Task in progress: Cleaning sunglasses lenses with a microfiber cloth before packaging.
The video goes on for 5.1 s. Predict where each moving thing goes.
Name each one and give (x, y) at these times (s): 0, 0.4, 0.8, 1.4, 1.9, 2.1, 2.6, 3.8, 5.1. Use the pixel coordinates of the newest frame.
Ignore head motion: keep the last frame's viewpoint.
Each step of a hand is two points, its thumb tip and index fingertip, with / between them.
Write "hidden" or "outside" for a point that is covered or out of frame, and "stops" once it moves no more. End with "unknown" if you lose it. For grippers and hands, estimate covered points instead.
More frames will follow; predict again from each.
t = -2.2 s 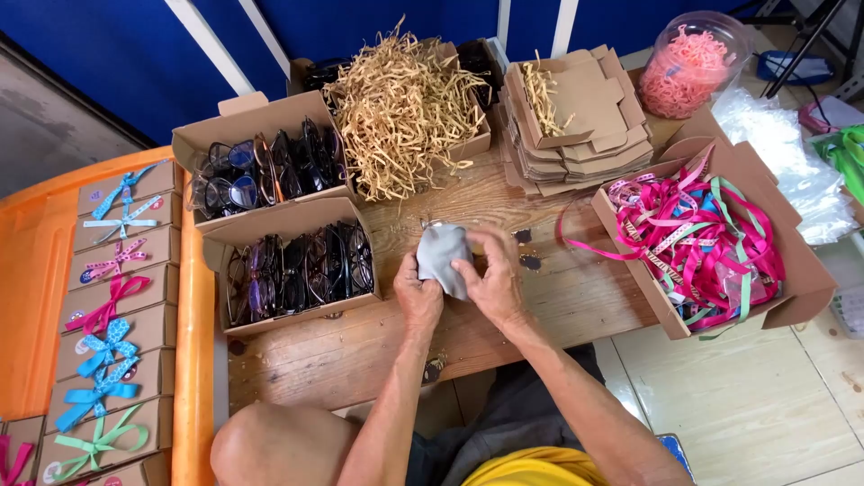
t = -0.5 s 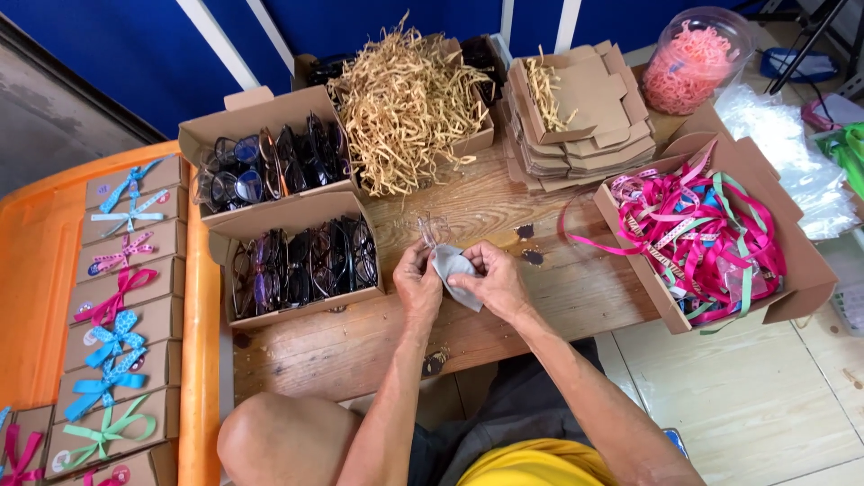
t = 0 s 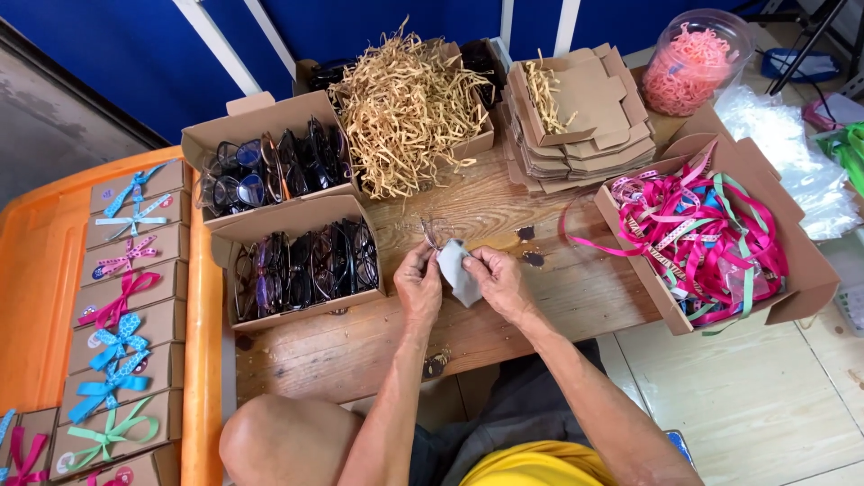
grey microfiber cloth: (458, 271) (447, 284) (448, 259) (445, 237) (450, 241) (436, 237) (435, 239) (481, 256) (458, 238)
thin-framed glasses: (435, 246) (432, 241) hidden hidden hidden hidden hidden (463, 251) (452, 265)
left hand: (436, 252)/(433, 234) (441, 255)/(434, 235) (440, 253)/(444, 243) (443, 260)/(453, 248) (439, 260)/(446, 246) (435, 263)/(442, 251) (437, 261)/(443, 257) (462, 262)/(465, 252) (444, 250)/(441, 234)
right hand: (460, 261)/(458, 268) (442, 285)/(455, 271) (452, 244)/(458, 248) (441, 226)/(451, 224) (460, 224)/(477, 196) (448, 236)/(444, 214) (428, 271)/(439, 230) (488, 245)/(482, 239) (460, 242)/(451, 237)

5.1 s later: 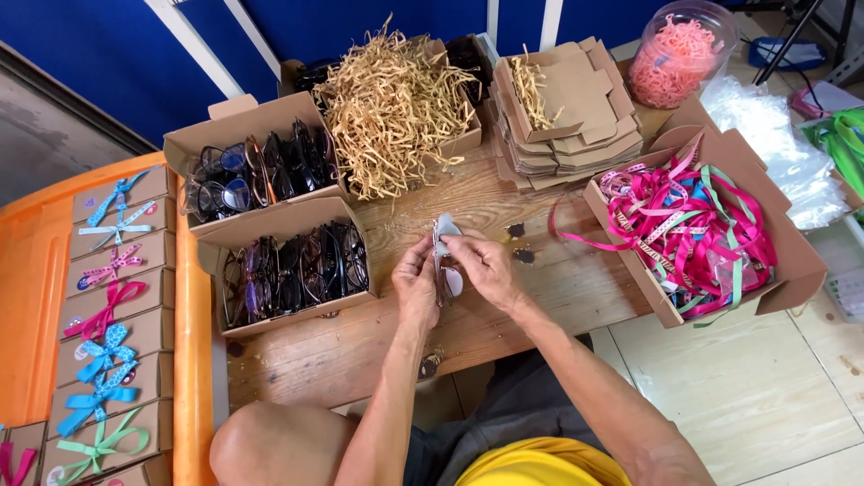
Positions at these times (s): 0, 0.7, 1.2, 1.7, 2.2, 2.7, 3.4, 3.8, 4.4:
grey microfiber cloth: (447, 236) (471, 252) stops
thin-framed glasses: (443, 263) (457, 266) stops
left hand: (434, 248)/(430, 233) (455, 264)/(454, 244) (458, 265)/(456, 252) stops
right hand: (449, 240)/(440, 236) (454, 251)/(466, 235) (466, 268)/(467, 243) (463, 254)/(468, 242) (462, 259)/(469, 240) (463, 259)/(469, 246) (468, 253)/(471, 242) (468, 249)/(465, 244) (469, 264)/(475, 243)

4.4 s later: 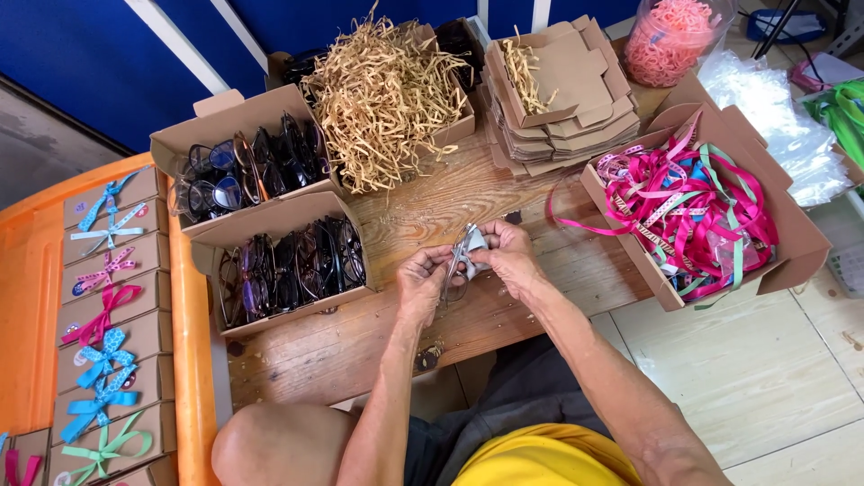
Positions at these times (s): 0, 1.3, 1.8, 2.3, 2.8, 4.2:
grey microfiber cloth: (471, 248) (452, 253) (462, 276) (458, 279) (462, 276) (490, 258)
thin-framed glasses: (455, 265) (438, 259) stops
left hand: (454, 261)/(452, 246) (435, 245)/(429, 233) (445, 247)/(440, 238) (447, 248)/(441, 241) (444, 247)/(440, 240) (438, 242)/(433, 235)
right hand: (466, 256)/(471, 235) (461, 265)/(455, 257) (463, 278)/(469, 255) (460, 275)/(460, 260) (460, 288)/(465, 263) (505, 242)/(496, 231)

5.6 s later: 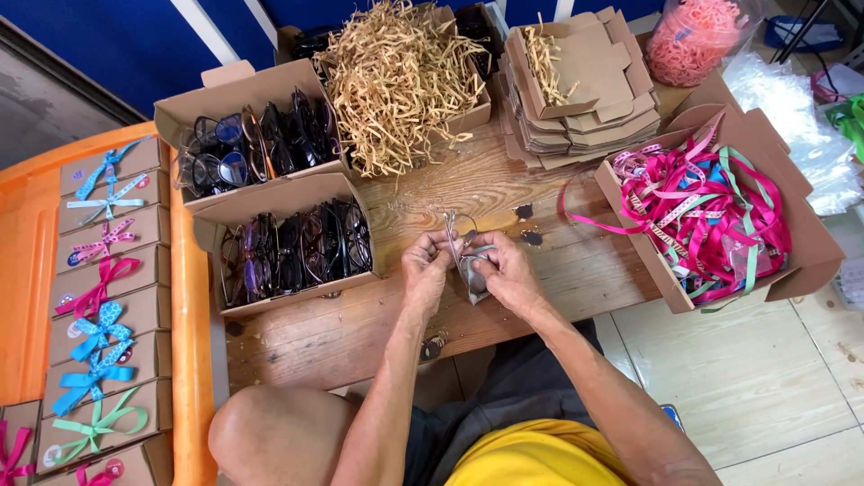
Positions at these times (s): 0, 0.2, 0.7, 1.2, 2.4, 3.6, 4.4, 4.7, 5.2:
grey microfiber cloth: (477, 274) (473, 276) (475, 277) (475, 277) (504, 242) (511, 213) (467, 240) (499, 239) (487, 243)
thin-framed glasses: (460, 251) (457, 250) (455, 248) (463, 254) (458, 253) (450, 251) (448, 253) (439, 242) (435, 241)
left hand: (465, 238)/(459, 230) (462, 238)/(457, 229) (456, 237)/(451, 228) (466, 242)/(460, 233) (457, 244)/(454, 234) (450, 248)/(442, 241) (459, 252)/(452, 225) (444, 243)/(437, 219) (444, 238)/(436, 225)
right hand: (475, 265)/(470, 246) (466, 272)/(469, 246) (470, 277)/(471, 254) (467, 272)/(469, 246) (522, 218)/(529, 218) (518, 204)/(521, 196) (479, 229)/(476, 228) (514, 228)/(510, 231) (511, 252)/(503, 250)

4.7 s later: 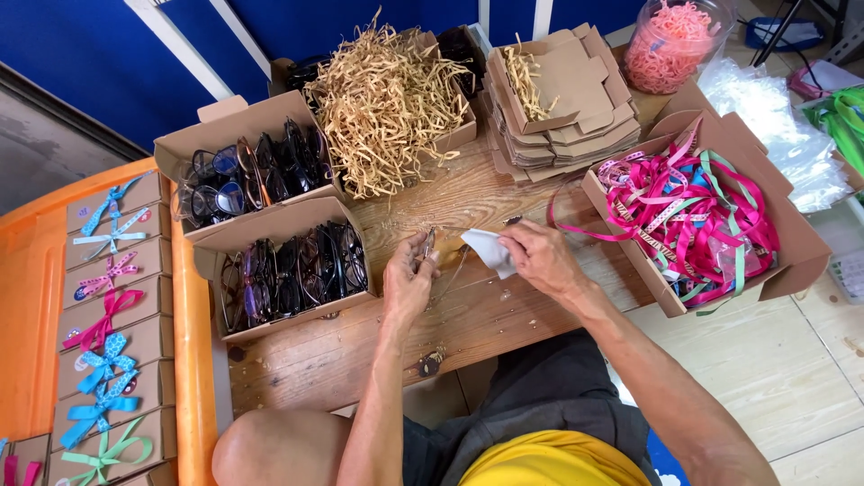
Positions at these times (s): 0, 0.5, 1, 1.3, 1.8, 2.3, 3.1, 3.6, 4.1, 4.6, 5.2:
grey microfiber cloth: (489, 251) (474, 256) (433, 301) (432, 308) (475, 311) (535, 332) (444, 245) (442, 243) (452, 236) (493, 281) (422, 222)
thin-framed glasses: (429, 257) (427, 256) (415, 256) (423, 260) (415, 256) (418, 257) (439, 276) (436, 274) (442, 271) (435, 275) (428, 274)
left hand: (435, 257)/(426, 235) (434, 253)/(426, 240) (420, 248)/(415, 240) (430, 248)/(427, 240) (423, 245)/(416, 227) (428, 243)/(423, 221) (431, 251)/(446, 251) (426, 248)/(442, 247) (430, 249)/(444, 243) (431, 249)/(443, 240) (423, 241)/(426, 231)
right hand: (503, 240)/(499, 242) (497, 264)/(489, 262) (452, 298)/(444, 296) (432, 309)/(440, 308) (473, 306)/(485, 308) (530, 316)/(525, 318) (434, 253)/(434, 241) (444, 254)/(437, 261) (459, 243)/(450, 243) (502, 274)/(498, 272) (437, 226)/(426, 220)

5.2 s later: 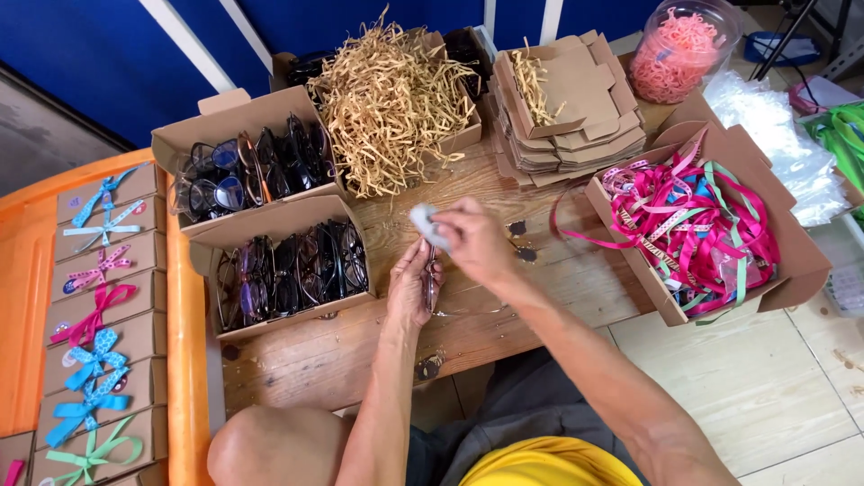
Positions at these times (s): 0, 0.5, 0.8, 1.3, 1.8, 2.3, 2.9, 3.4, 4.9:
grey microfiber cloth: (428, 224) (418, 261) (416, 314) (448, 220) (499, 247) (514, 245) (451, 249) (446, 281) (438, 264)
thin-framed glasses: (431, 277) (429, 274) (427, 265) (432, 275) (419, 262) (438, 264) (435, 269) (432, 266) (429, 260)
left hand: (427, 244)/(430, 233) (427, 249)/(427, 236) (420, 244)/(425, 231) (441, 251)/(438, 233) (425, 239)/(418, 223) (431, 245)/(444, 238) (443, 250)/(452, 248) (427, 243)/(433, 233) (413, 240)/(415, 229)
right hand: (443, 229)/(432, 223) (427, 280)/(417, 283) (434, 337)/(426, 336) (459, 233)/(450, 228) (503, 240)/(501, 238) (521, 235)/(510, 229) (455, 239)/(448, 235) (446, 266)/(438, 265) (438, 280)/(429, 278)

